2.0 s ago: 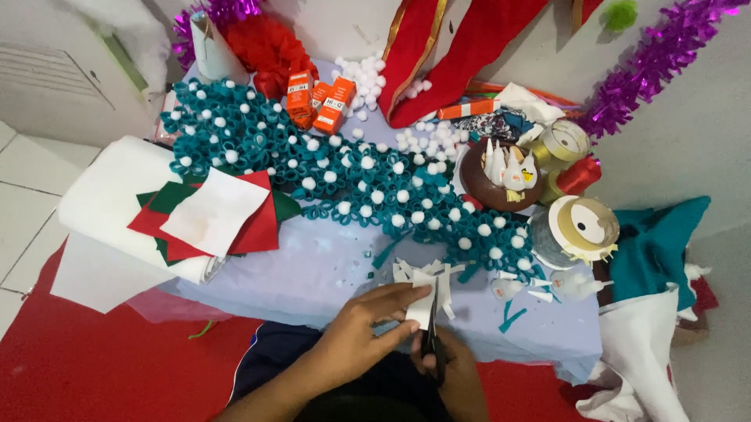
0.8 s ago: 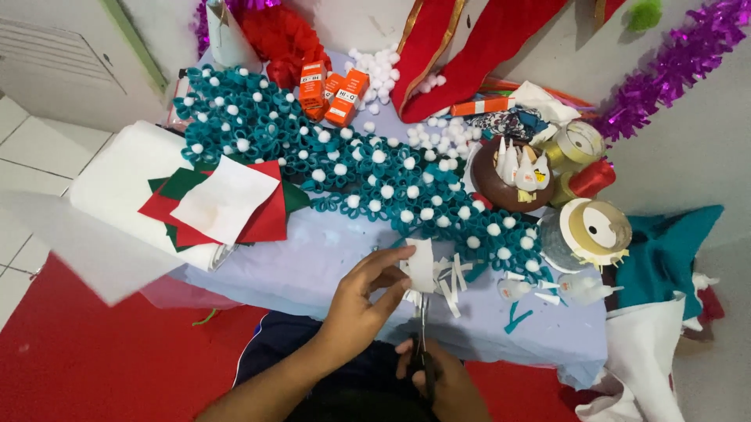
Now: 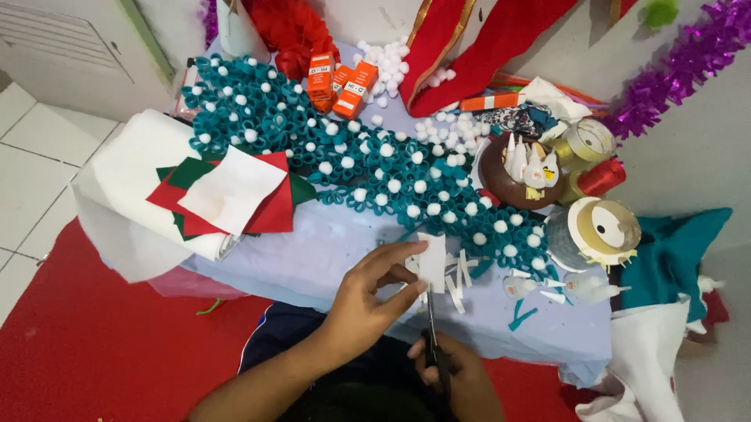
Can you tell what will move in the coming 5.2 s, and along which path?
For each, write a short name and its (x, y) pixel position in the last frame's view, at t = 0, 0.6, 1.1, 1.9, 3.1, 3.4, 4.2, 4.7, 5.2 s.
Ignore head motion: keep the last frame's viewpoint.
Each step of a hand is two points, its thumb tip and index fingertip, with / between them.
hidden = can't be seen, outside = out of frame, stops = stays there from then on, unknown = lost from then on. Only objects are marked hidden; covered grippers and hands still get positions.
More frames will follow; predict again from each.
black-handled scissors: (432, 338) (434, 336) (433, 333) (437, 329) (437, 325) (441, 326) (470, 293) (396, 328) (396, 324)
small white felt piece: (432, 263) (433, 265) (434, 263) (440, 276) (439, 289) (442, 296) hidden hidden hidden
left hand: (421, 285)/(424, 245) (421, 290)/(425, 248) (421, 287)/(426, 246) (426, 300)/(431, 258) (431, 313)/(439, 265) (432, 320)/(443, 274) (414, 276)/(422, 248) (382, 259)/(390, 243) (377, 267)/(387, 255)
right hand: (424, 362)/(414, 355) (423, 354)/(414, 356) (424, 351)/(417, 359) (430, 355)/(418, 355) (427, 344)/(422, 354) (437, 347)/(424, 348) (487, 304)/(451, 312) (390, 332)/(382, 350) (409, 326)/(384, 353)

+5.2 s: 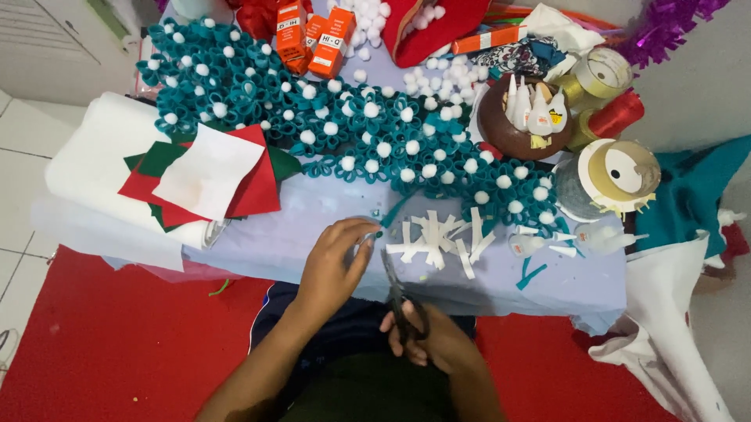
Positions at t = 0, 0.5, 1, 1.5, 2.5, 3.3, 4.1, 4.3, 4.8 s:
black-handled scissors: (397, 297) (450, 273) (454, 272) (471, 309) (434, 281) (446, 302) (481, 287) (506, 282) (463, 322)
white felt square: (209, 171) (209, 171) (209, 171) (209, 171) (329, 223) (401, 272) (404, 275) (416, 273) (398, 281)
pile of white felt strips: (439, 240) (467, 240) (461, 243) stops
left hand: (369, 242)/(379, 227) (360, 245)/(368, 225) (360, 246)/(367, 227) (364, 244)/(361, 242) (283, 209)/(306, 206) (375, 286)/(373, 225) (386, 308)/(377, 238) (381, 311)/(395, 261) (371, 291)/(383, 244)
right hand: (409, 299)/(387, 327) (465, 276)/(425, 297) (481, 279)/(438, 301) (516, 320)/(476, 371) (437, 286)/(413, 293) (416, 298)/(414, 290) (439, 290)/(442, 288) (453, 285)/(457, 259) (431, 312)/(436, 293)

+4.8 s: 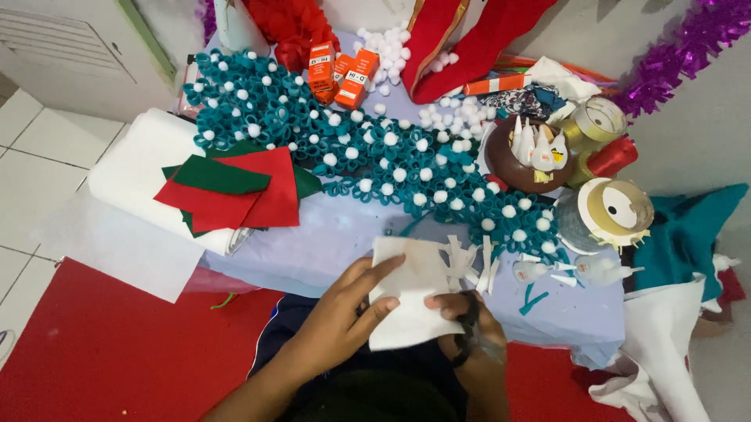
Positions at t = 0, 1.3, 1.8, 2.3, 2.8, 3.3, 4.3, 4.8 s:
black-handled scissors: (472, 336) (471, 311) (515, 312) (485, 296) (489, 294) (459, 313) (449, 313) (490, 295)
white felt square: (413, 293) (423, 289) (421, 294) (425, 323) (430, 316) (411, 329) (402, 298) (416, 325)
left hand: (391, 297)/(401, 258) (425, 287)/(434, 264) (420, 279)/(437, 278) (432, 313)/(438, 337) (429, 341)/(432, 310) (417, 328)/(417, 308) (412, 281)/(409, 264) (433, 339)/(430, 297)
right hand: (441, 325)/(446, 308) (444, 270)/(438, 287) (484, 315)/(479, 290) (452, 298)/(453, 289) (460, 289)/(459, 294) (440, 309)/(442, 311) (438, 331)/(414, 311) (463, 304)/(452, 300)

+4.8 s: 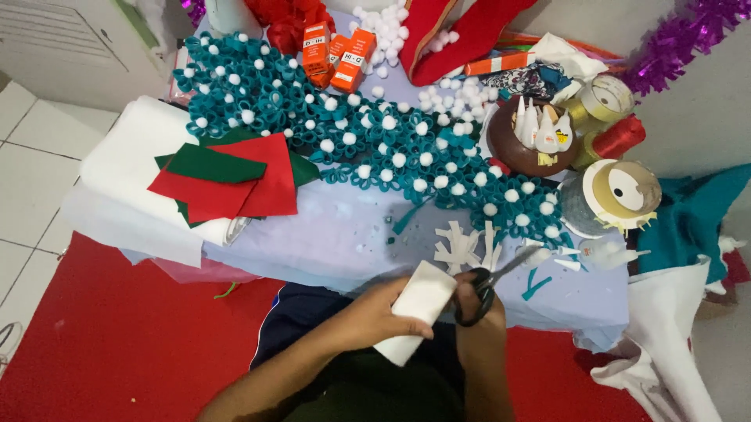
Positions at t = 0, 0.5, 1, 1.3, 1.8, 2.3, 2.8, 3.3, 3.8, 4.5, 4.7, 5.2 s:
black-handled scissors: (490, 281) (420, 364) (431, 351) (466, 303) (448, 295) (495, 289) (482, 302) (495, 287) (472, 324) (450, 322) (446, 321) (452, 323)
white felt square: (415, 313) (396, 249) (393, 241) (408, 252) (444, 254) (424, 262) (402, 242) (421, 280) (414, 276) (407, 275) (406, 275) (408, 281)
left hand: (432, 327)/(430, 284) (408, 246)/(409, 230) (396, 245)/(396, 230) (409, 257)/(398, 209) (416, 283)/(415, 255) (387, 277)/(395, 242) (387, 260)/(400, 249) (404, 279)/(417, 256) (398, 243)/(415, 233) (409, 265)/(418, 229) (408, 258)/(426, 233) (413, 268)/(429, 238)
right hand: (463, 291)/(452, 287) (456, 397)/(381, 395) (468, 388)/(397, 385) (430, 317)/(441, 297) (421, 298)/(433, 283) (459, 288)/(460, 294) (458, 298)/(458, 266) (459, 285)/(465, 273) (486, 342)/(464, 313) (422, 307)/(424, 302) (423, 313)/(422, 303) (422, 319)/(421, 310)

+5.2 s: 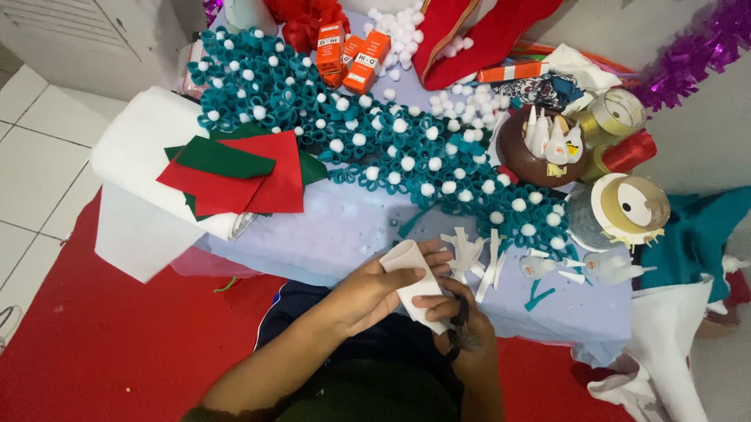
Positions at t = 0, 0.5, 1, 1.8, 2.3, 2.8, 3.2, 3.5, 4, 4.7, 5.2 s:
black-handled scissors: (458, 329) (455, 330) (455, 308) (475, 300) (430, 345) (424, 336) (429, 326) (430, 338) (430, 336) (427, 356) (430, 346)
white felt square: (415, 285) (409, 286) (411, 281) (402, 243) (395, 243) (395, 244) (392, 242) (394, 251) (389, 247) (392, 258) (400, 271)
left hand: (422, 272)/(438, 243) (410, 264)/(433, 243) (417, 256)/(447, 242) (400, 239)/(421, 242) (392, 242)/(407, 234) (394, 244)/(408, 241) (389, 244)/(402, 243) (392, 253)/(402, 261) (383, 251)/(393, 255) (386, 255)/(402, 274) (397, 272)/(403, 279)
right hand: (427, 324)/(427, 315) (434, 336)/(429, 321) (430, 304)/(433, 302) (457, 318)/(438, 300) (458, 377)/(396, 393) (455, 362)/(394, 383) (461, 357)/(438, 373) (463, 368)/(427, 383) (457, 368)/(433, 391) (465, 397)/(413, 406) (462, 381)/(424, 399)

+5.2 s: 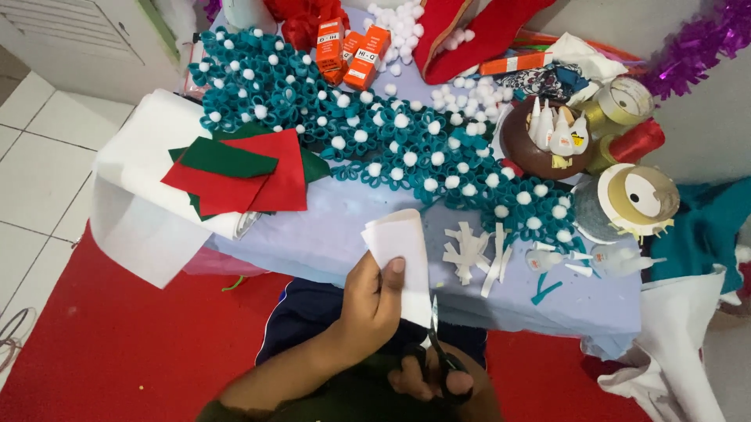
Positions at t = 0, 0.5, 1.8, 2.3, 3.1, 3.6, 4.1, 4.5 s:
black-handled scissors: (433, 340) (431, 345) (436, 336) (438, 336) (433, 332) (429, 329) (440, 326) (440, 326)
white felt square: (401, 265) (386, 253) (414, 269) (410, 271) (406, 275) (409, 267) (418, 273) (419, 272)
left hand: (398, 266)/(405, 273) (383, 254)/(388, 271) (407, 266)/(412, 278) (403, 271)/(409, 276) (402, 273)/(406, 280) (401, 264)/(406, 272) (413, 270)/(420, 274) (413, 270)/(422, 269)
right hand: (465, 374)/(428, 393) (464, 382)/(422, 398) (465, 373)/(432, 378) (475, 379)/(444, 391) (464, 369)/(413, 336) (453, 361)/(427, 381) (470, 363)/(412, 303) (471, 359)/(420, 313)

